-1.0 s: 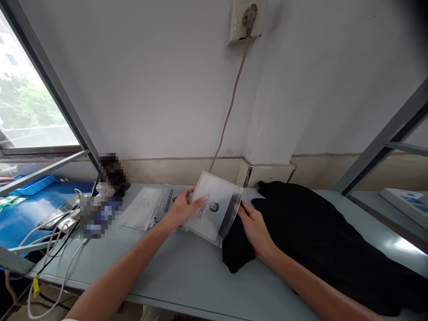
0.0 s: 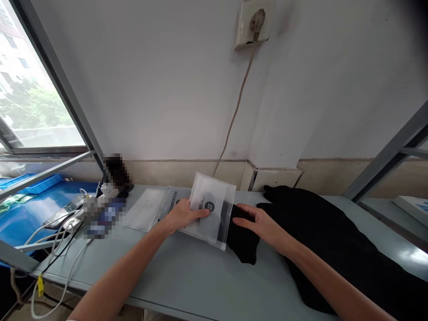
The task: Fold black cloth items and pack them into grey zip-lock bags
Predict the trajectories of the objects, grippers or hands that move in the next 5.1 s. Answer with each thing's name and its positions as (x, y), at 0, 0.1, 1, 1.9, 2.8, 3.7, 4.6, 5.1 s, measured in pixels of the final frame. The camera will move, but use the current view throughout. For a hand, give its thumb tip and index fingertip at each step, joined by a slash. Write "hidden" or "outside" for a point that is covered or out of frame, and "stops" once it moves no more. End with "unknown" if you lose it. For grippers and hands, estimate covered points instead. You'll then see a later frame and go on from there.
folded black cloth: (240, 232) (243, 241) (237, 208) (235, 205) (234, 217) (236, 243) (226, 229) (218, 221)
grey ROCKBROS zip-lock bag: (209, 210) (213, 222) (215, 215) (215, 215) (216, 222) (233, 247) (223, 230) (214, 222)
left hand: (213, 211)/(210, 212) (216, 221)/(215, 220) (217, 209)/(215, 207) (218, 210)/(215, 206) (208, 200)/(214, 208) (218, 210)/(224, 221) (219, 216)/(215, 205) (210, 206)/(205, 200)
right hand: (231, 217)/(225, 214) (232, 224)/(224, 219) (241, 203)/(242, 197) (239, 203)/(238, 201) (229, 220)/(224, 211) (229, 232)/(223, 219) (228, 219)/(224, 210) (228, 215)/(229, 213)

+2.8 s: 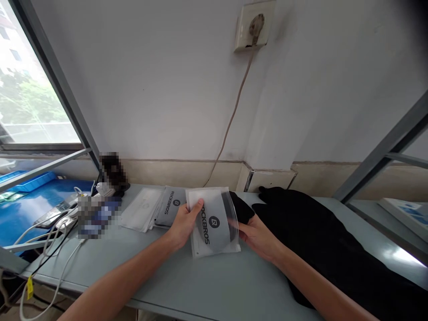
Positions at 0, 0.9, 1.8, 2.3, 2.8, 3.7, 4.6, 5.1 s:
folded black cloth: (231, 217) (232, 242) (222, 229) (214, 221) (213, 220) (213, 229) (210, 224) (210, 224)
grey ROCKBROS zip-lock bag: (213, 222) (229, 247) (219, 229) (210, 221) (210, 221) (215, 230) (211, 225) (211, 224)
left hand: (205, 199)/(211, 208) (215, 209)/(221, 221) (215, 215)/(211, 205) (207, 206)/(202, 200) (207, 206)/(200, 201) (213, 213)/(208, 204) (209, 209)/(203, 202) (208, 208)/(201, 200)
right hand: (226, 219)/(221, 211) (225, 231)/(219, 218) (224, 219)/(221, 210) (225, 215)/(225, 213) (226, 216)/(218, 209) (223, 225)/(214, 213) (225, 217)/(219, 205) (233, 205)/(228, 204)

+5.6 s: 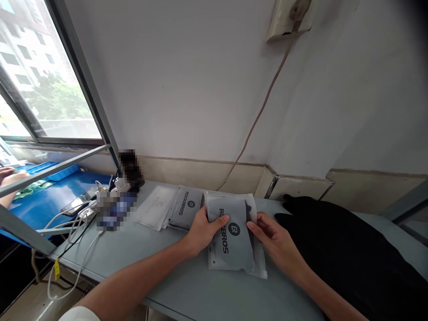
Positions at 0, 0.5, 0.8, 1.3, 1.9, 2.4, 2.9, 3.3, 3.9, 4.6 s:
grey ROCKBROS zip-lock bag: (234, 234) (236, 225) (235, 225) (235, 225) (232, 225) (232, 225) (232, 225) (232, 225) (234, 227) (235, 231)
left hand: (230, 215)/(225, 209) (222, 206)/(222, 206) (222, 206)/(219, 206) (221, 205)/(218, 205) (220, 203)/(216, 201) (219, 203)/(217, 201) (220, 203)/(216, 202) (220, 203)/(216, 202) (214, 197)/(215, 203) (218, 210)/(215, 206)
right hand: (247, 223)/(245, 225) (257, 213)/(257, 212) (256, 214)/(257, 216) (255, 214)/(254, 215) (249, 221)/(248, 212) (248, 221)/(247, 211) (248, 221)/(247, 212) (248, 221)/(247, 211) (248, 222)/(243, 212) (259, 217)/(257, 210)

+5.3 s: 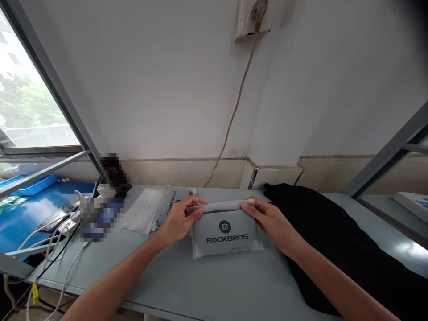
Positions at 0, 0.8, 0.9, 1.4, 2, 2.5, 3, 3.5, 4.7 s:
grey ROCKBROS zip-lock bag: (225, 229) (224, 280) (228, 278) (238, 217) (218, 217) (222, 245) (171, 206) (175, 211) (177, 211)
left hand: (205, 208)/(207, 205) (226, 231)/(222, 237) (225, 229)/(221, 236) (203, 202)/(201, 207) (209, 212)/(208, 204) (217, 221)/(218, 219) (172, 185)/(168, 186) (182, 196)/(184, 190) (190, 206)/(190, 190)
right hand: (242, 202)/(244, 211) (221, 233)/(229, 242) (223, 229)/(228, 238) (262, 189)/(262, 197) (234, 248)/(223, 248) (229, 222)/(226, 231) (224, 226)/(229, 238) (222, 228)/(227, 240) (222, 229)/(226, 243)

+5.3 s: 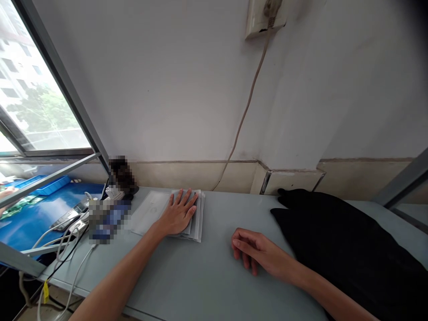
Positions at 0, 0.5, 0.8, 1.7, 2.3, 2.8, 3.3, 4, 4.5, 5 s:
right hand: (232, 239)/(237, 253) (231, 240)/(237, 254) (231, 240)/(237, 254) (231, 240)/(237, 254) (231, 241)/(237, 254) (231, 241)/(237, 255) (231, 241)/(237, 254) (240, 230)/(248, 245) (273, 210)/(281, 203) (269, 212)/(278, 205)

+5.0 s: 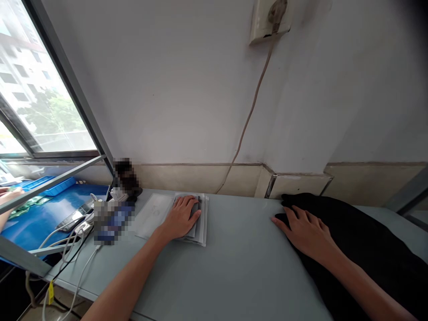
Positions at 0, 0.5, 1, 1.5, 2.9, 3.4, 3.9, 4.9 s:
long black cloth: (342, 256) (342, 256) (342, 256) (342, 256) (342, 256) (342, 256) (357, 275) (337, 269)
left hand: (200, 210)/(200, 203) (200, 210)/(200, 203) (199, 210)/(200, 203) (199, 210)/(200, 203) (200, 210)/(201, 203) (199, 210)/(201, 203) (200, 210)/(201, 202) (250, 253)/(241, 205)
right hand: (275, 217)/(284, 209) (274, 216)/(284, 209) (273, 216)/(284, 208) (274, 214)/(283, 207) (310, 208)/(319, 206) (337, 206)/(339, 202) (337, 203)/(342, 198) (301, 231)/(281, 218)

